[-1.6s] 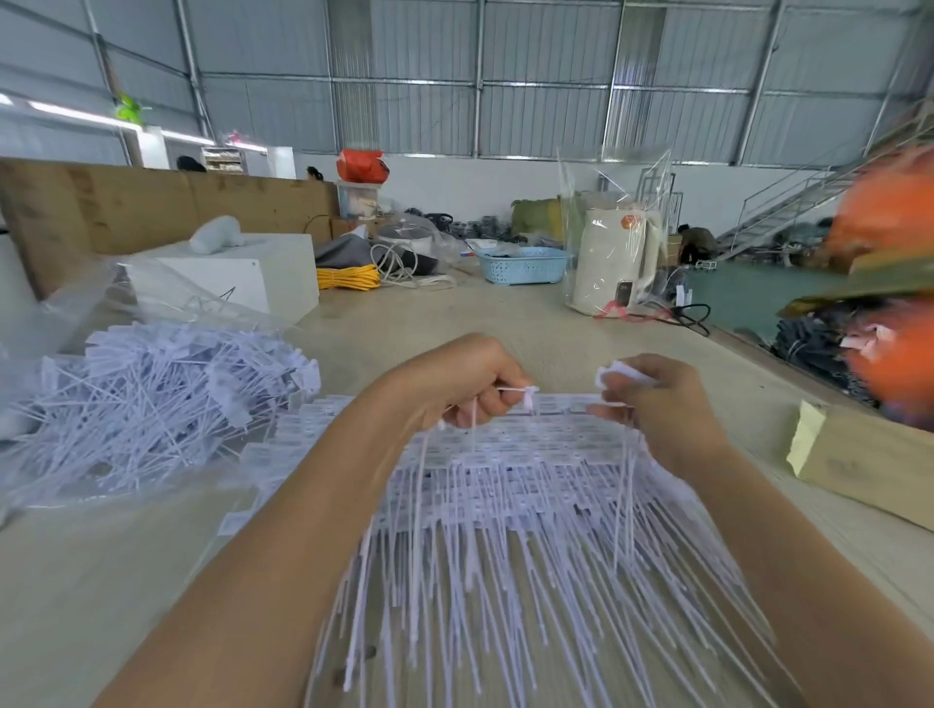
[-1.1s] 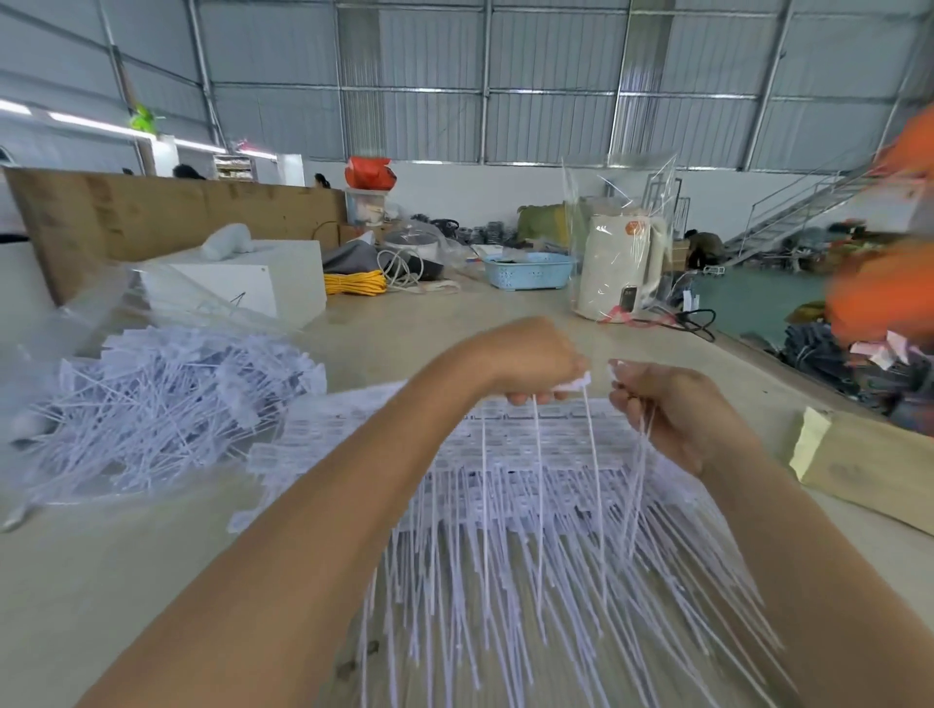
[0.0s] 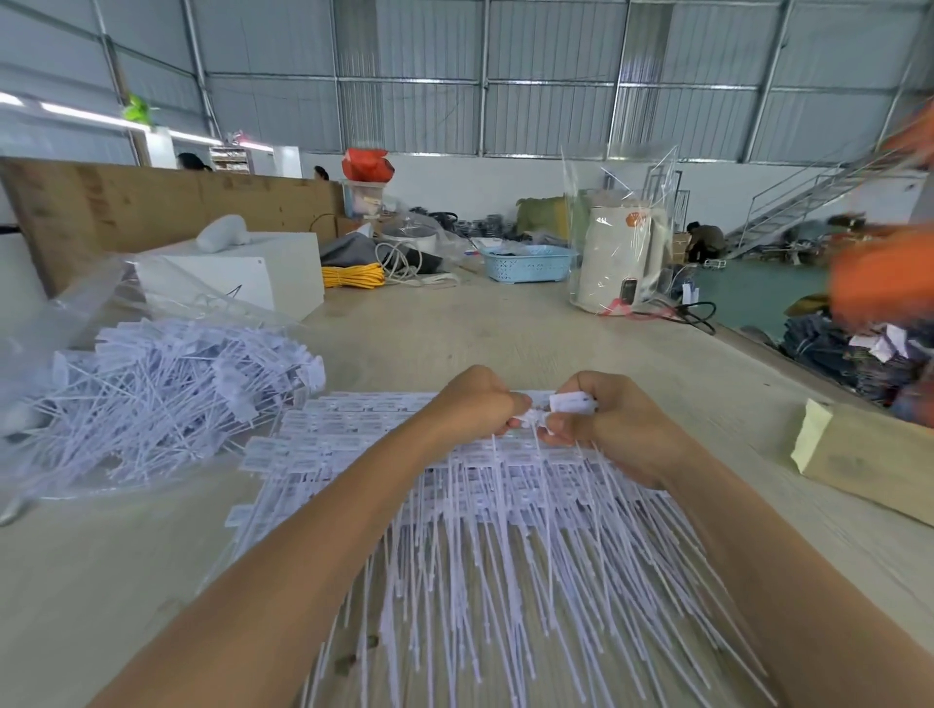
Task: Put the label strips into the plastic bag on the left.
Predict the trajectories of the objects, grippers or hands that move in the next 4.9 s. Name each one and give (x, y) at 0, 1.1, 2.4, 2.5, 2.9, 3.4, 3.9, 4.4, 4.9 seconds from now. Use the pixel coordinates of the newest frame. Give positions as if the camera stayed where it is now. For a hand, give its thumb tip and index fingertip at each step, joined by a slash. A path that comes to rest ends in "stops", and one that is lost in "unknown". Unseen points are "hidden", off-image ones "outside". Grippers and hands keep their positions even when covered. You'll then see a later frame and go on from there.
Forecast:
bunch of white string tags: (574, 404) (586, 391) (647, 345) (619, 352) (590, 353) (584, 370) (577, 365) (713, 350) (766, 329)
short white label strip: (482, 434) (466, 452) (450, 447) (461, 446) (480, 413) (484, 410) (488, 416) (383, 483) hidden
left hand: (529, 398)/(514, 423) (511, 441)/(529, 443) (507, 415)/(508, 432) (505, 425)/(520, 431) (529, 393)/(547, 386) (539, 396)/(534, 366) (536, 391)/(535, 402) (489, 429)/(487, 444) (537, 441)/(513, 422)
right hand: (544, 426)/(560, 416) (559, 404)/(552, 401) (621, 351)/(610, 331) (588, 363)/(577, 346) (554, 362)/(568, 352) (548, 390)/(549, 376) (548, 389)/(566, 375) (659, 358)/(679, 350) (726, 300)/(733, 308)

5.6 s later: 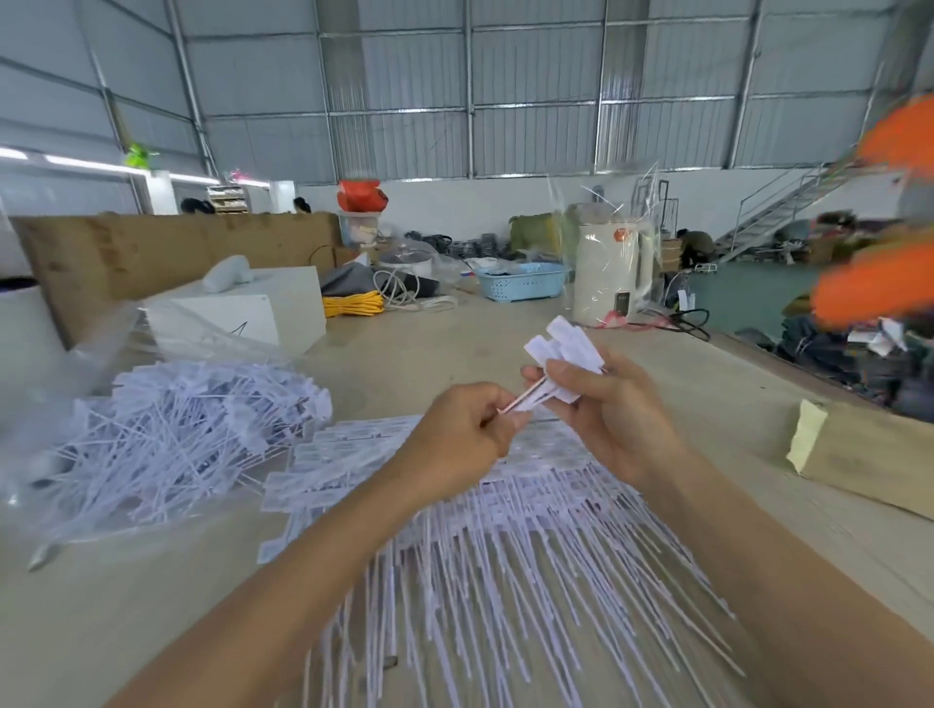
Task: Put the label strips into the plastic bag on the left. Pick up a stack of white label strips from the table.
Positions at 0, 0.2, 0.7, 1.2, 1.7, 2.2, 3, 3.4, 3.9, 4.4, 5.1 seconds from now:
bunch of white string tags: (562, 358) (481, 369) (273, 346) (306, 311) (140, 381) (168, 377) hidden hidden hidden hidden hidden
short white label strip: hidden hidden (126, 580) (126, 580) (126, 580) (126, 580) (135, 548) (364, 341) (513, 451) (528, 422) (521, 429)
left hand: (523, 407)/(527, 422) (444, 422)/(446, 438) (279, 403)/(300, 404) (297, 382)/(319, 377) (132, 411)/(142, 390) (186, 423)/(198, 399) (229, 493)/(202, 462) (408, 319)/(402, 311) (524, 451)/(516, 443) (550, 426)/(532, 423) (523, 426)/(524, 426)
right hand: (544, 367)/(541, 342) (462, 381)/(457, 359) (366, 342)/(358, 351) (309, 474)/(288, 465) (282, 492)/(269, 492) (289, 498)/(274, 500) (246, 518)/(238, 495) (418, 384)/(424, 324) (551, 444)/(548, 420) (551, 374)/(542, 427) (530, 411)/(545, 438)

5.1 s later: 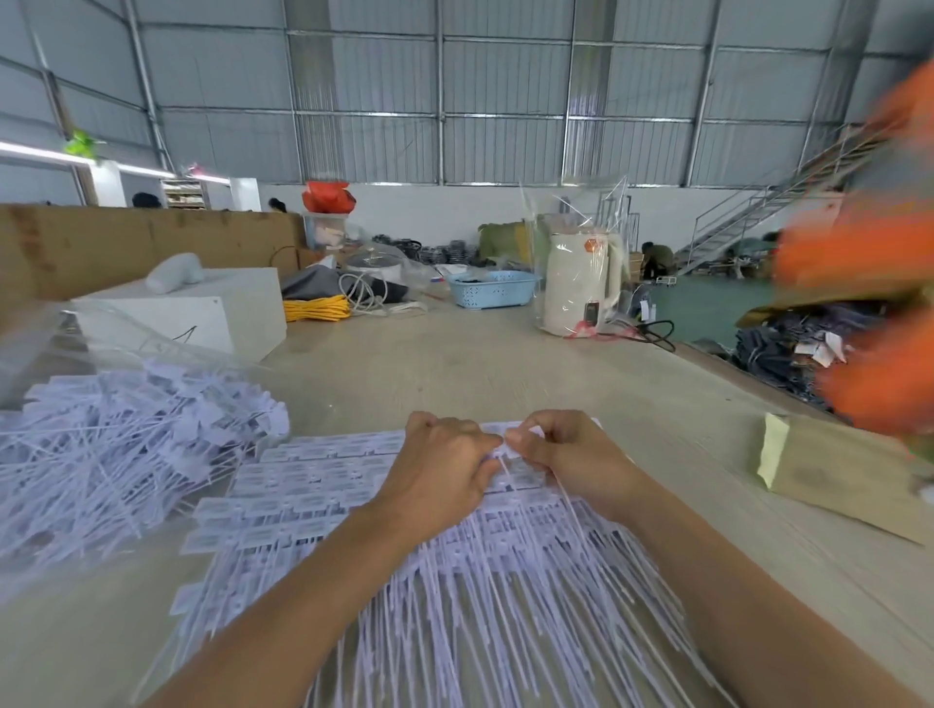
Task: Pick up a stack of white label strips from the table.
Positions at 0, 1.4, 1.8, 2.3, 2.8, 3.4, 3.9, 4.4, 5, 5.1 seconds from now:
short white label strip: (496, 450) (494, 445) (499, 433) (494, 449) (503, 428) (509, 434) (538, 420) (536, 426) (549, 426) (550, 411)
left hand: (498, 444)/(498, 443) (498, 439)/(499, 416) (505, 431)/(492, 465) (501, 458)/(493, 413) (491, 410)/(489, 445) (489, 438)/(472, 447) (483, 408)/(473, 446) (506, 403)/(492, 409) (573, 473)/(580, 487) (547, 458)/(560, 470)
right hand: (504, 428)/(521, 458) (508, 438)/(508, 453) (510, 428)/(513, 440) (504, 438)/(508, 448) (507, 426)/(505, 412) (509, 432)/(506, 436) (545, 399)/(533, 396) (514, 409)/(516, 417) (530, 384)/(533, 398) (536, 377)/(534, 390)

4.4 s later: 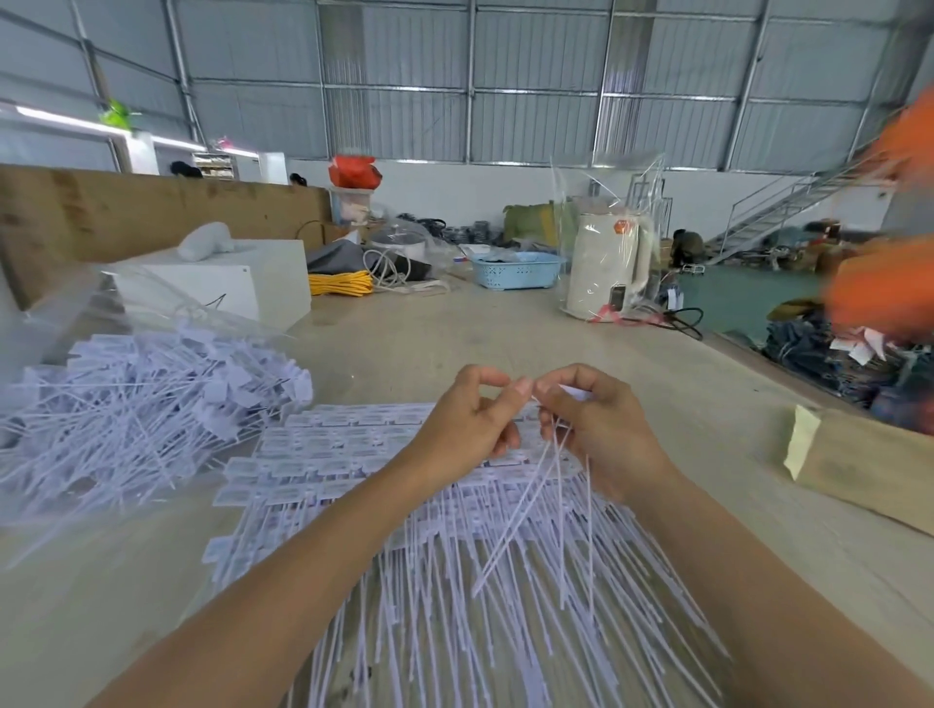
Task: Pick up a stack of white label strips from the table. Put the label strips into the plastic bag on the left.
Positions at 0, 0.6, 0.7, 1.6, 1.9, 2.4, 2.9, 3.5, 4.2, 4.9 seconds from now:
short white label strip: (558, 401) (572, 401) (574, 387) (71, 360) (83, 337) hidden hidden hidden hidden hidden
long white label strip: hidden hidden hidden hidden hidden hidden (413, 458) (413, 458) (465, 453) (481, 442)
left hand: (528, 378)/(513, 384) (592, 450)/(599, 464) (567, 434)/(580, 447) (46, 386)/(63, 362) (68, 368)/(85, 359) (171, 362)/(163, 316) (527, 497)/(510, 445) (514, 439)/(508, 428) (514, 461)/(501, 436) (469, 478)/(447, 448)
right hand: (535, 384)/(537, 393) (553, 360)/(555, 375) (559, 354)/(556, 367) (166, 400)/(197, 349) (205, 458)/(210, 405) (254, 426)/(247, 398) (604, 426)/(597, 423) (608, 429)/(598, 423) (620, 427)/(621, 408) (677, 388)/(671, 355)

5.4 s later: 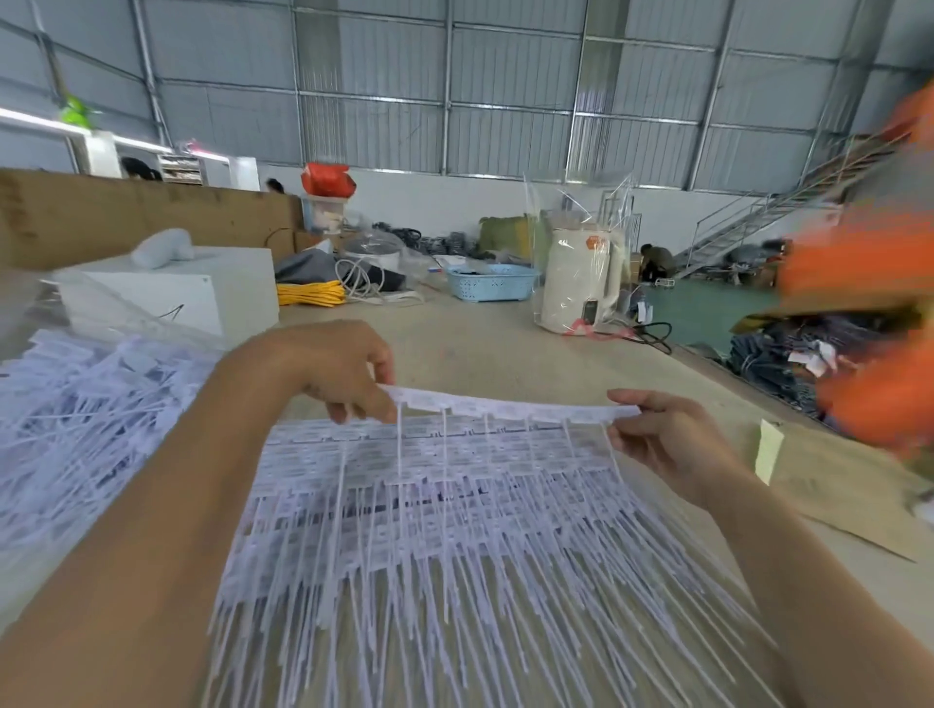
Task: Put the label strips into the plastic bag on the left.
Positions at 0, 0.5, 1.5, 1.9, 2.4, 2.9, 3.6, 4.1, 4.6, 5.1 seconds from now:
long white label strip: (416, 399) (399, 458) (349, 486) (343, 489) (343, 480) (332, 476) (342, 475) (344, 468) (367, 456) (358, 462)
bunch of white string tags: hidden hidden hidden (645, 374) (548, 426) (549, 439) (599, 403) (532, 426) (537, 423) (556, 403)
left hand: (399, 416)/(389, 398) (474, 394)/(482, 383) (540, 410)/(523, 446) (530, 437)/(540, 442) (538, 455)/(517, 414) (523, 428)/(502, 462) (489, 455)/(508, 451) (511, 457)/(490, 436) (492, 433)/(483, 455) (471, 461)/(497, 463)
right hand: (617, 428)/(604, 398) (567, 452)/(556, 440) (567, 418)/(553, 426) (634, 372)/(635, 370) (526, 424)/(524, 435) (521, 440)/(522, 452) (583, 389)/(578, 389) (505, 424)/(502, 415) (515, 428)/(515, 433) (538, 396)/(533, 401)

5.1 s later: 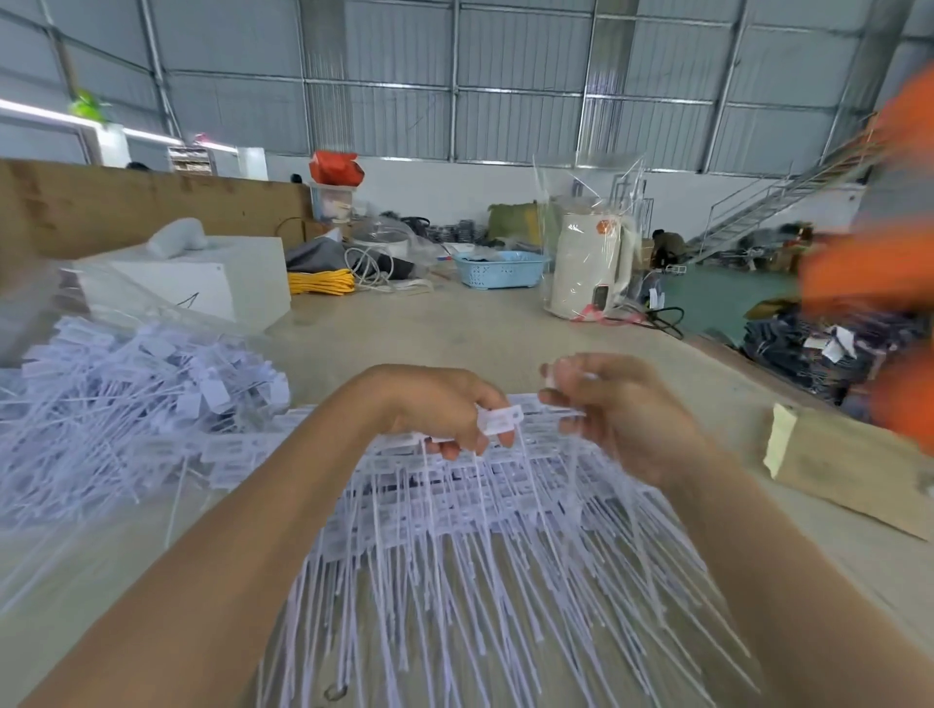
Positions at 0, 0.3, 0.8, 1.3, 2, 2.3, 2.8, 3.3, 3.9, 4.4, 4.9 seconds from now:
long white label strip: (372, 442) (367, 442) (373, 429) (382, 431) (377, 447) (373, 452) (410, 388) (429, 460) hidden hidden hidden
bunch of white string tags: (566, 384) (532, 413) (544, 401) (629, 358) (551, 408) (623, 436) (609, 446) (574, 405) (494, 294) (184, 379) (98, 342)
left hand: (482, 441)/(507, 443) (490, 448)/(501, 416) (499, 412)/(483, 442) (474, 385)/(456, 396) (485, 440)/(498, 449) (477, 449)/(483, 454) (508, 372)/(505, 383) (561, 429)/(525, 426) (479, 379)/(499, 407) (130, 430)/(151, 440) (107, 389)/(115, 368)
right hand: (548, 377)/(543, 382) (493, 410)/(506, 418) (508, 410)/(514, 400) (594, 354)/(601, 345) (518, 412)/(522, 401) (600, 427)/(606, 425) (584, 441)/(592, 440) (552, 396)/(551, 386) (479, 263)/(489, 263) (195, 377)/(193, 367) (239, 416)/(259, 439)

